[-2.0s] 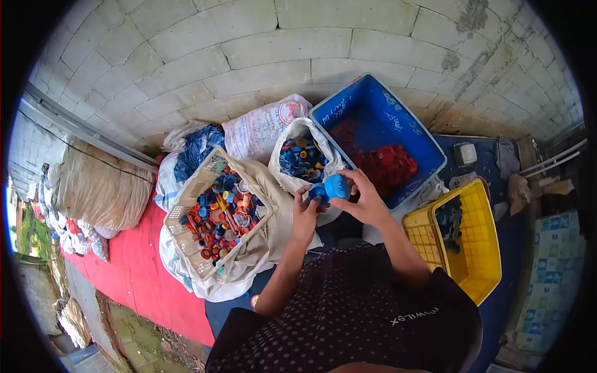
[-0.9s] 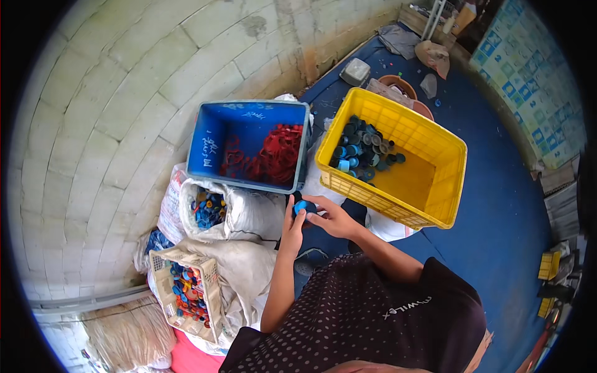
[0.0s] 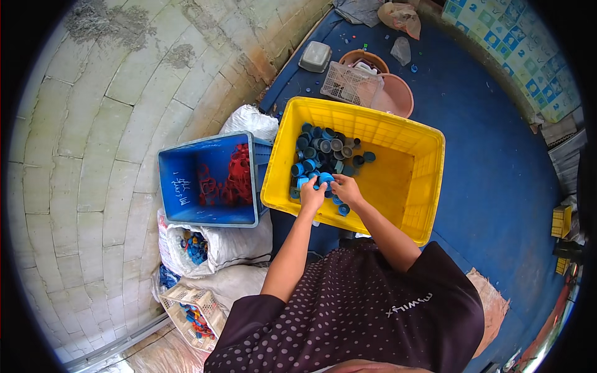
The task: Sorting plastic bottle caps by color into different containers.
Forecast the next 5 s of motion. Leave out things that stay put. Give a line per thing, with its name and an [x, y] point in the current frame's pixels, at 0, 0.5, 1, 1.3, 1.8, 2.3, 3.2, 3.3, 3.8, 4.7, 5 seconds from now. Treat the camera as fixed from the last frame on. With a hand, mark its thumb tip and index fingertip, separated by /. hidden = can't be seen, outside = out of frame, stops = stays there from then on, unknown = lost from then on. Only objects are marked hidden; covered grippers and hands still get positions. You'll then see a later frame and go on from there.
small blue bottle cap: hidden hidden hidden hidden hidden hidden hidden hidden hidden [192, 262] [186, 277]
left hand: [326, 183]/[316, 175] [317, 199]/[314, 193] [289, 238]/[290, 233] [251, 271]/[253, 267] [220, 299]/[217, 295] [214, 296]/[214, 294] [211, 285]/[215, 285] [209, 285]/[213, 284] [212, 286]/[215, 285] [192, 262]/[190, 259] [187, 276]/[187, 274]
right hand: [332, 183]/[333, 176] [340, 196]/[342, 186] [307, 213]/[306, 206] [261, 245]/[260, 239] [223, 285]/[220, 280] [214, 272]/[213, 267] [216, 236]/[214, 232] [215, 236]/[212, 232] [213, 237]/[209, 234] [192, 257]/[195, 260] [197, 251]/[200, 250]

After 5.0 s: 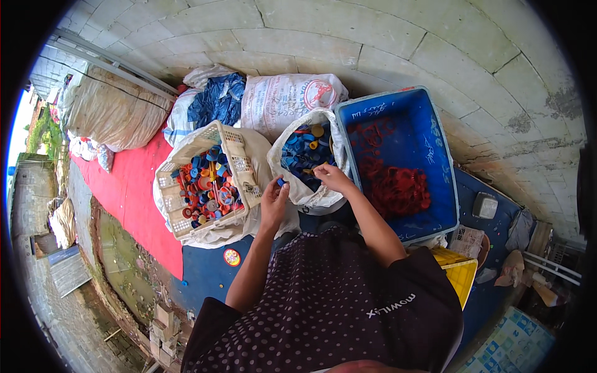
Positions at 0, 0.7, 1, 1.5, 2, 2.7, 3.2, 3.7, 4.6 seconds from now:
small blue bottle cap: [281, 182] [265, 221] [284, 203] [302, 202] [278, 216] [259, 226] [264, 223] [274, 199] [302, 298]
small blue bottle cap: hidden hidden [297, 184] [307, 199] [283, 214] [263, 224] [268, 221] [278, 198] hidden
small blue bottle cap: hidden hidden hidden hidden hidden hidden hidden [295, 190] [305, 304]
left hand: [286, 187]/[282, 178] [270, 223]/[264, 215] [285, 206]/[285, 198] [303, 205]/[305, 196] [280, 220]/[280, 210] [260, 228]/[260, 222] [265, 225]/[264, 219] [277, 207]/[275, 192] [301, 298]/[310, 290]
right hand: [313, 172]/[313, 172] [311, 182]/[308, 178] [303, 190]/[300, 184] [313, 212]/[309, 205] [295, 220]/[288, 216] [312, 165]/[311, 161] [311, 164]/[310, 159] [298, 198]/[301, 183] [299, 312]/[309, 307]

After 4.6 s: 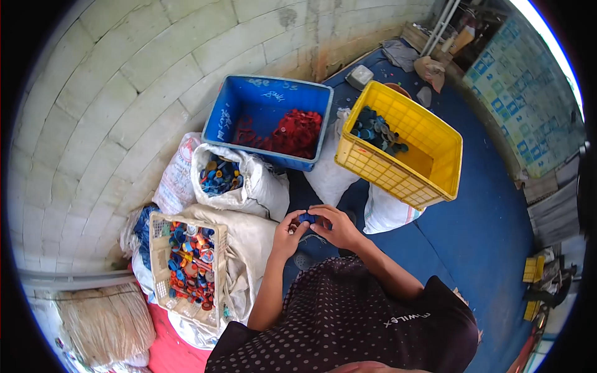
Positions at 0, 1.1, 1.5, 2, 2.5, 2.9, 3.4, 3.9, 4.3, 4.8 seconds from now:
small blue bottle cap: [305, 218] [380, 135] [380, 134] hidden hidden hidden hidden hidden hidden hidden
small blue bottle cap: [312, 219] [385, 136] [382, 135] hidden hidden hidden hidden hidden hidden hidden
left hand: [308, 223]/[305, 212] [385, 136]/[378, 136] [382, 134]/[377, 135] [372, 133]/[372, 134] [329, 157]/[331, 153] [270, 219]/[272, 211] [240, 262]/[241, 250] [238, 286]/[238, 278] [218, 292]/[222, 291] [197, 315]/[208, 315]
right hand: [315, 225]/[312, 211] [389, 137]/[386, 135] [384, 136]/[382, 136] [398, 150]/[393, 150] [366, 148]/[362, 145] [304, 192]/[300, 189] [257, 235]/[254, 234] [235, 253]/[232, 253] [199, 253]/[196, 255] [180, 235]/[178, 233]

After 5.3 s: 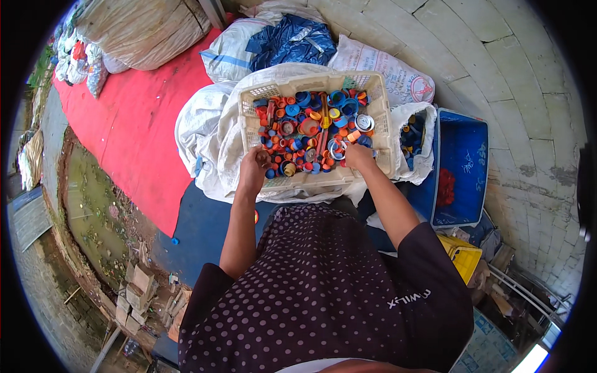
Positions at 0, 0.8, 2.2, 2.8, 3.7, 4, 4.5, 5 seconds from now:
red bottle cap: hidden [332, 148] [261, 154] [265, 172] [269, 165] [251, 170] [262, 172] [337, 225]
red bottle cap: hidden hidden hidden hidden hidden hidden [309, 156] [341, 228]
left hand: [258, 145]/[259, 157] [316, 159]/[316, 161] [261, 155]/[267, 148] [262, 175]/[264, 167] [267, 170]/[270, 163] [250, 172]/[254, 166] [261, 176]/[264, 167] [335, 235]/[343, 218]
right hand: [348, 157]/[351, 155] [339, 154]/[340, 148] [321, 164]/[323, 163] [320, 159]/[322, 157] [285, 153]/[285, 151] [310, 165]/[312, 161] [311, 157]/[315, 155] [341, 229]/[334, 235]

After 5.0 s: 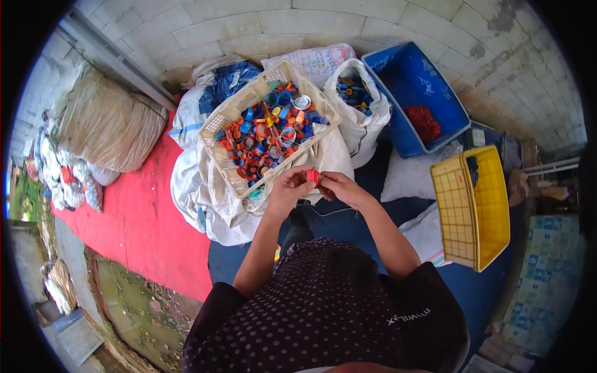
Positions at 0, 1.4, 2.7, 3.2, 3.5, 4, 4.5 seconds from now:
red bottle cap: [312, 176] [431, 191] hidden hidden hidden hidden hidden
red bottle cap: [316, 177] [432, 193] hidden hidden hidden hidden hidden
left hand: [313, 184]/[312, 167] [429, 194]/[428, 187] [435, 118]/[432, 120] [444, 132]/[442, 132] [437, 159]/[435, 157] [391, 190]/[388, 190] [321, 231]/[321, 239]
right hand: [318, 179]/[318, 189] [435, 200]/[432, 194] [442, 126]/[442, 126] [441, 150]/[438, 144] [443, 169]/[440, 161] [412, 188]/[407, 182] [352, 205]/[349, 203]

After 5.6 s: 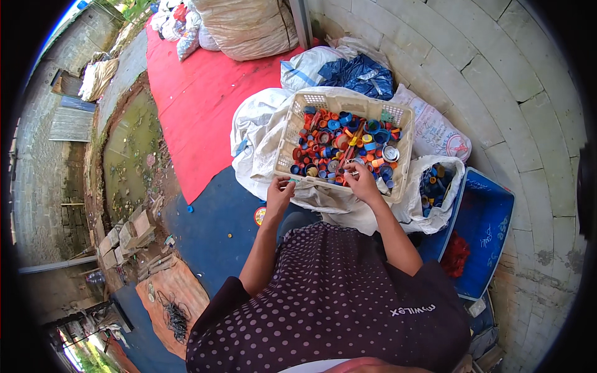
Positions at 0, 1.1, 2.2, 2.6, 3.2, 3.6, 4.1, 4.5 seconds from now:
left hand: [294, 181]/[290, 178] [322, 173]/[326, 168] [284, 166]/[283, 159] [279, 162]/[280, 156] [276, 152]/[279, 150] [279, 154]/[282, 153] [280, 161]/[283, 159] [290, 161]/[293, 159]
right hand: [346, 174]/[346, 170] [344, 202]/[347, 201] [320, 177]/[327, 165] [319, 161]/[316, 155] [334, 175]/[334, 165] [365, 171]/[367, 159] [355, 171]/[356, 171] [358, 168]/[360, 168]

